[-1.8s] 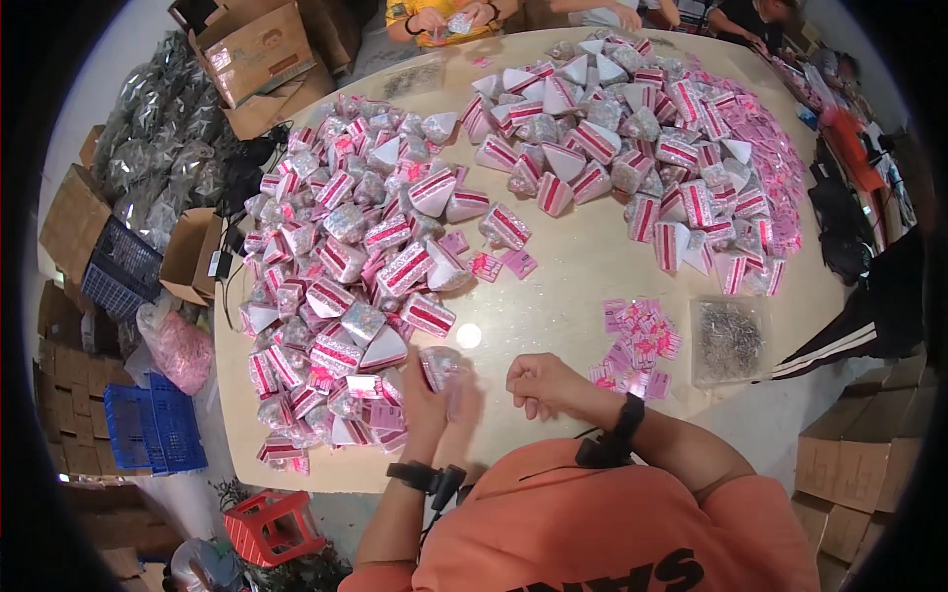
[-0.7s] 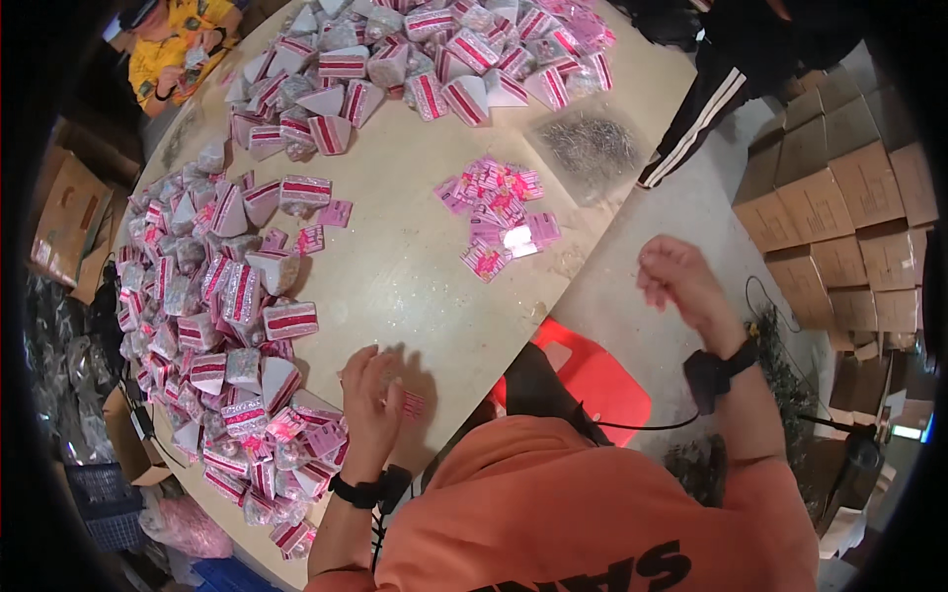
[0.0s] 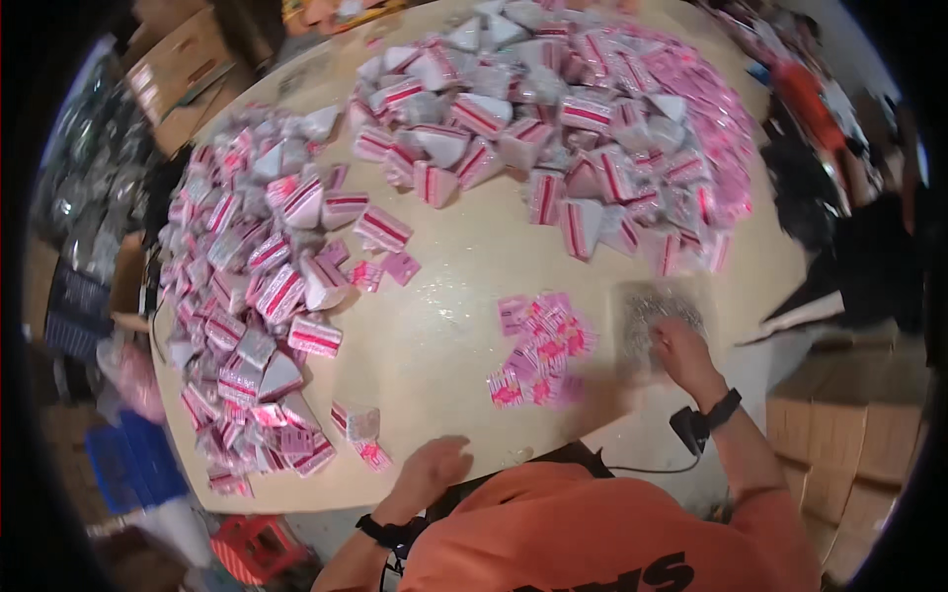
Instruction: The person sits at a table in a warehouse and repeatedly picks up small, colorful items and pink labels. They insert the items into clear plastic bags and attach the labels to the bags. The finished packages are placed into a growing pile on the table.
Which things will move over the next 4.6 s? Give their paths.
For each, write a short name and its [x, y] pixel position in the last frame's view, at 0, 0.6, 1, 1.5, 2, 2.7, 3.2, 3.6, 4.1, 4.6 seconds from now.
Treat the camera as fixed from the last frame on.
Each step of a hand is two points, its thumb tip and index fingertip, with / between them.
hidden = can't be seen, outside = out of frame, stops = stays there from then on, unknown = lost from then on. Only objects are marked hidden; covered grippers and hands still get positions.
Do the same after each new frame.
pink paper label: [505, 388] [505, 388] [505, 388] [505, 388] [502, 386] [498, 382] [499, 386] [507, 428] [519, 419] [550, 458]
small metal tag fastener: hidden hidden hidden hidden hidden hidden [612, 382] [560, 413] [550, 431] [537, 442]
left hand: [463, 458]/[459, 441] [492, 398]/[478, 366] [503, 398]/[494, 365] [505, 390]/[495, 364] [504, 390]/[492, 370] [500, 385]/[491, 374] [490, 381]/[488, 372] [495, 417]/[501, 413] [509, 416]/[514, 411] [533, 454]/[528, 449]
right hand: [660, 346]/[658, 334] [666, 328]/[664, 321] [686, 319]/[687, 308] [677, 312]/[676, 305] [677, 317]/[677, 312] [682, 304]/[680, 297] [611, 385]/[610, 387] [561, 413]/[564, 411] [559, 434]/[556, 427] [551, 438]/[548, 433]

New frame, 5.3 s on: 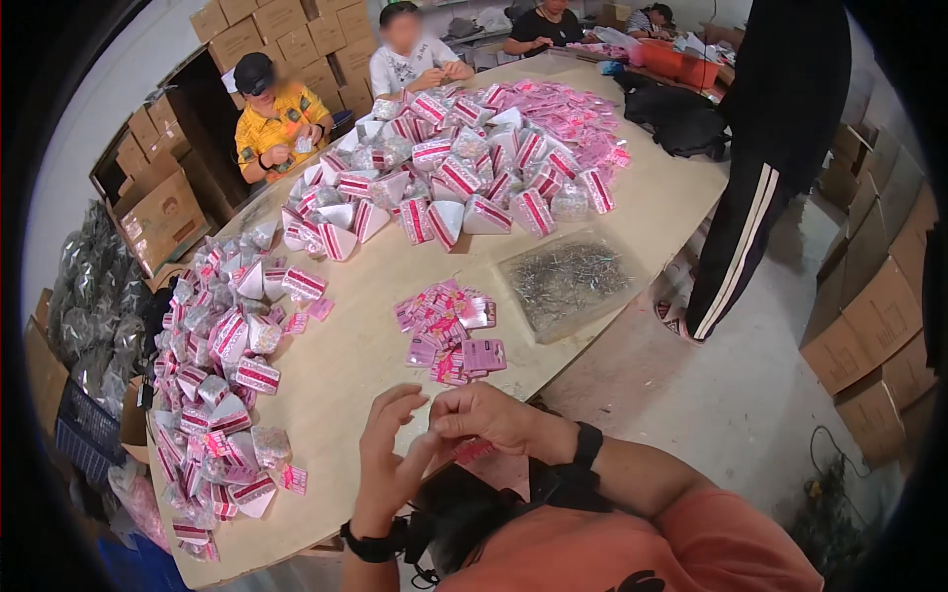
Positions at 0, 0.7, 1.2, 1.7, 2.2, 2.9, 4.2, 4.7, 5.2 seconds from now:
pink paper label: [472, 448] [434, 462] [438, 456] [480, 437] [491, 438] [490, 441] [489, 426] [464, 443] hidden
sprinkled cake-slice toy: [338, 241] [338, 241] [338, 241] [338, 241] [338, 241] [351, 288] [352, 364] [380, 419] [374, 422]
small metal tag fastener: [431, 429] [432, 441] [432, 437] [461, 389] hidden hidden [454, 378] [431, 404] [400, 436]
left hand: [432, 433]/[422, 409] [428, 437]/[425, 453] [421, 423]/[431, 450] [272, 283]/[267, 278] [319, 293]/[312, 278] [347, 277]/[330, 275] [342, 357]/[343, 334] [334, 417]/[368, 390] [333, 436]/[368, 389]
right hand: [435, 425]/[435, 432] [438, 451]/[434, 439] [439, 448]/[441, 437] [469, 382]/[465, 388] [480, 403]/[472, 406] [478, 392]/[470, 396] [468, 372]/[460, 378] [442, 401]/[434, 403] [409, 438]/[400, 436]

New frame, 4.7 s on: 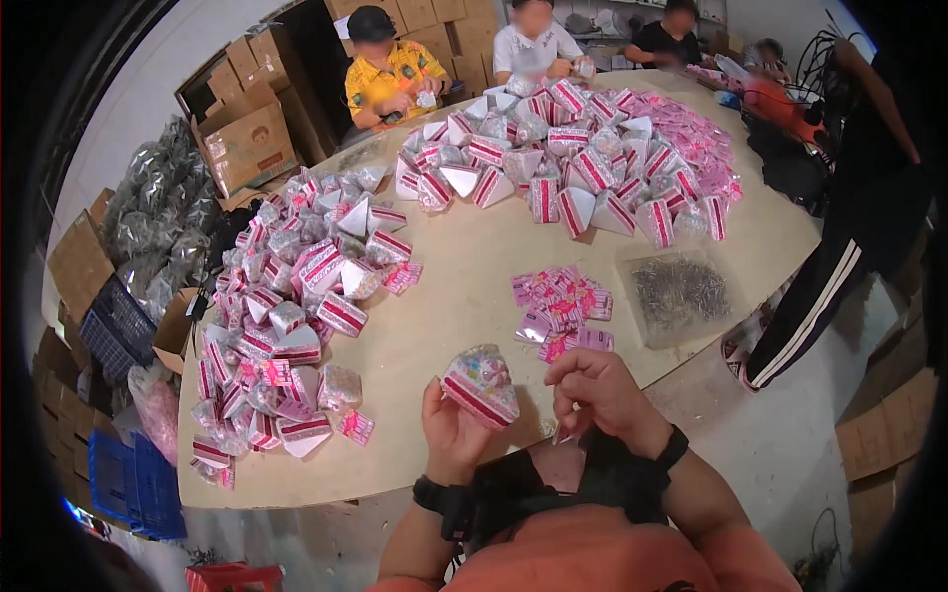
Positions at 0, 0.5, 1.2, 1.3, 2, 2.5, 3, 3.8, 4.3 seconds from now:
sprinkled cake-slice toy: [480, 386] [485, 388] [471, 391] [471, 391] [454, 390] [422, 394] [420, 396] [420, 395] [431, 391]
small metal tag fastener: [548, 382] [513, 407] [499, 405] [496, 405] [482, 402] [447, 402] [451, 402] [465, 401] [466, 394]
left hand: [430, 375]/[473, 355] [440, 394]/[479, 353] [429, 406]/[464, 354] [427, 405]/[465, 354] [412, 399]/[454, 357] [384, 409]/[423, 362] [391, 418]/[419, 364] [412, 424]/[403, 372] [402, 414]/[422, 364]
right hand: [561, 381]/[551, 382] [524, 411]/[512, 407] [511, 413]/[506, 404] [508, 413]/[503, 403] [491, 406]/[487, 398] [458, 409]/[454, 404] [464, 407]/[462, 404] [475, 404]/[481, 405] [476, 401]/[483, 402]

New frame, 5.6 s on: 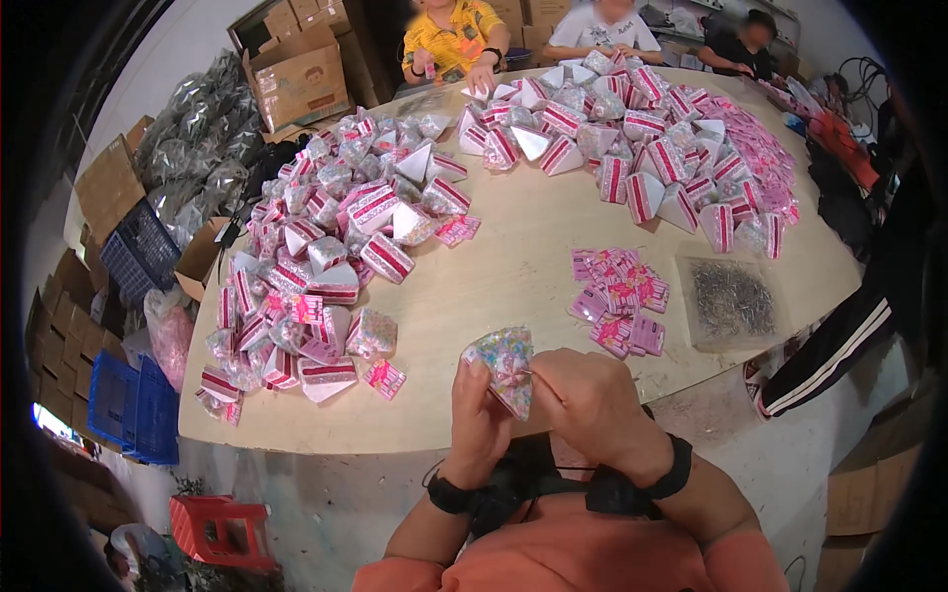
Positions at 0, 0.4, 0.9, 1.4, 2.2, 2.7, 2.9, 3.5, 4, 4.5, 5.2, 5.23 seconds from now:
sprinkled cake-slice toy: [502, 367] [500, 369] [490, 369] [492, 369] [492, 367] [500, 362] [492, 361] [501, 361] [510, 365] [513, 362] [526, 362] [526, 361]
small metal tag fastener: [530, 370] [528, 370] [526, 370] [530, 368] [532, 369] [540, 367] [533, 363] [542, 363] [550, 362] [557, 366] [566, 371] [565, 371]
left hand: [481, 362]/[494, 340] [479, 364]/[493, 341] [488, 369]/[473, 341] [496, 369]/[474, 343] [507, 365]/[469, 341] [515, 363]/[482, 341] [513, 364]/[474, 338] [526, 365]/[480, 337] [531, 368]/[494, 338] [547, 385]/[488, 336] [550, 386]/[501, 329] [550, 385]/[502, 329]

